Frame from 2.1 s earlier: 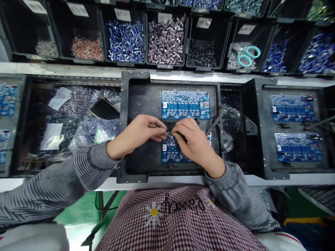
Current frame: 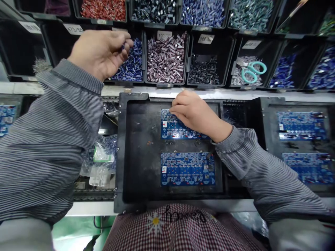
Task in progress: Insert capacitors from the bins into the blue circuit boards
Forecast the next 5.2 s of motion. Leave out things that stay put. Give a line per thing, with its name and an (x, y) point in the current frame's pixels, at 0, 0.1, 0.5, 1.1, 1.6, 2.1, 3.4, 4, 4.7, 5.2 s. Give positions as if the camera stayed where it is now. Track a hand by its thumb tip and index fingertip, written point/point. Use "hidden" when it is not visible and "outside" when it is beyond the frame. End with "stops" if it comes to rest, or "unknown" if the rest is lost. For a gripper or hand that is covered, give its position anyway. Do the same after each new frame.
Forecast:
handful of blue capacitors: (125, 47) (123, 53) (177, 175) (170, 187) (170, 187) (177, 186) (190, 184) (185, 171) (169, 145) (174, 140)
left hand: (126, 40)/(130, 36) (128, 50)/(135, 41) (177, 174)/(182, 173) (172, 180)/(173, 183) (170, 190)/(174, 191) (179, 186)/(183, 190) (192, 188)/(197, 188) (188, 172)/(194, 180) (169, 147)/(174, 143) (173, 138)/(179, 139)
right hand: (173, 110)/(172, 114) (185, 114)/(181, 118) (206, 160)/(198, 157) (184, 195)/(177, 194) (182, 192)/(174, 189) (193, 197)/(186, 194) (211, 190)/(208, 191) (195, 179)/(187, 175) (178, 136)/(176, 139) (190, 137)/(187, 140)

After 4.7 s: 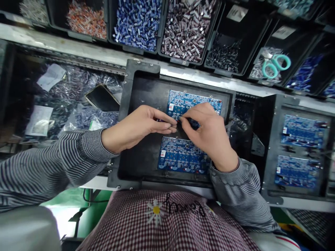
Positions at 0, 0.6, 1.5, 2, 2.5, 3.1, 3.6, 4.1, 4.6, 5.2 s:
handful of brown capacitors: hidden hidden hidden (198, 4) (230, 93) (230, 108) (233, 101) (224, 105) (231, 106) (230, 106)
left hand: (174, 128)/(180, 125) (179, 120)/(185, 122) (181, 45)/(190, 27) (207, 8)/(210, 3) (239, 89)/(246, 90) (233, 111)/(238, 108) (239, 103)/(230, 109) (232, 97)/(237, 104) (230, 107)/(236, 109) (231, 109)/(233, 111)
right hand: (184, 118)/(181, 123) (197, 122)/(193, 124) (232, 126)/(228, 122) (238, 123)/(231, 121) (233, 124)/(226, 126) (244, 114)/(238, 110) (238, 103)/(230, 98) (237, 105)/(229, 105) (243, 104)/(238, 105) (245, 105)/(234, 105)

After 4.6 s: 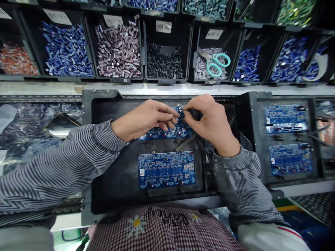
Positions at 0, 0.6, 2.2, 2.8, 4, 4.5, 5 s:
small black capacitors: hidden hidden hidden (177, 59) (191, 163) (191, 158) (190, 156)
right hand: (189, 112)/(184, 114) (187, 114)/(179, 116) (194, 154)/(191, 151) (193, 165)/(189, 167) (197, 169)/(192, 167) (195, 161)/(188, 160) (196, 161)/(187, 159)

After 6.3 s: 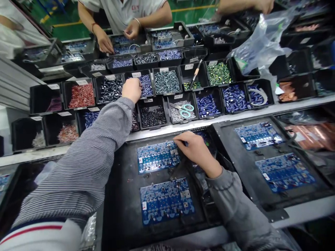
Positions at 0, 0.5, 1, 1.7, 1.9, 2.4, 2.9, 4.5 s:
few blue-violet capacitors: (140, 87) (161, 128) (165, 146) (165, 145) (164, 145) (163, 144) (163, 145) hidden
left hand: (141, 89)/(143, 90) (163, 125)/(163, 123) (167, 144)/(168, 147) (165, 146)/(165, 149) (163, 147)/(167, 147) (164, 145)/(166, 148) (164, 146)/(167, 149) (137, 112)/(143, 116)
right hand: (177, 142)/(173, 143) (174, 142)/(172, 147) (172, 143)/(168, 147) (173, 142)/(172, 146) (172, 142)/(172, 146) (170, 143)/(170, 147) (170, 143)/(171, 148) (186, 185)/(179, 183)

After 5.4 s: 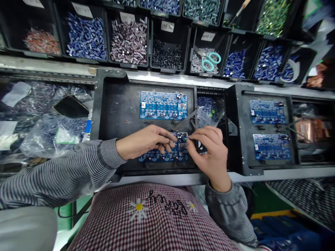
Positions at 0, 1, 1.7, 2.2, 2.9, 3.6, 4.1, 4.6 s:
few dark capacitors: (175, 142) (172, 139) (141, 129) (138, 140) (138, 133) (135, 122) hidden hidden
left hand: (174, 142)/(179, 142) (173, 142)/(177, 141) (143, 127)/(148, 135) (138, 143)/(144, 145) (138, 134)/(144, 134) (133, 121)/(140, 124) unknown
right hand: (188, 142)/(185, 139) (187, 139)/(187, 139) (146, 160)/(141, 158) (139, 157)/(139, 160) (142, 116)/(137, 115) (140, 111)/(135, 112) (186, 96)/(184, 93) (184, 96)/(182, 96)

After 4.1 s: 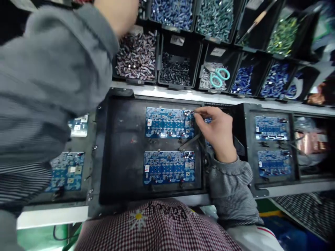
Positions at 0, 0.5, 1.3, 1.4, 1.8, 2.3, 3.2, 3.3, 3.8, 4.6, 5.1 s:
black tray with two blue circuit boards: (153, 149) (153, 149) (184, 149) (191, 149) (217, 151) (247, 148) stops
black tray with two blue circuit boards: (65, 152) (65, 152) (65, 152) (65, 152) (20, 158) (139, 149) stops
handful of blue capacitors: hidden hidden hidden hidden hidden hidden hidden hidden hidden (95, 53) (87, 33)
right hand: (198, 116)/(195, 113) (195, 116)/(192, 115) (130, 229)/(129, 208) (133, 222)/(137, 200) (164, 195)/(160, 188) (168, 161)/(169, 157) (138, 161)/(134, 162) (137, 160)/(134, 160) (138, 160)/(133, 160) (142, 108)/(138, 114) (140, 108)/(138, 114)

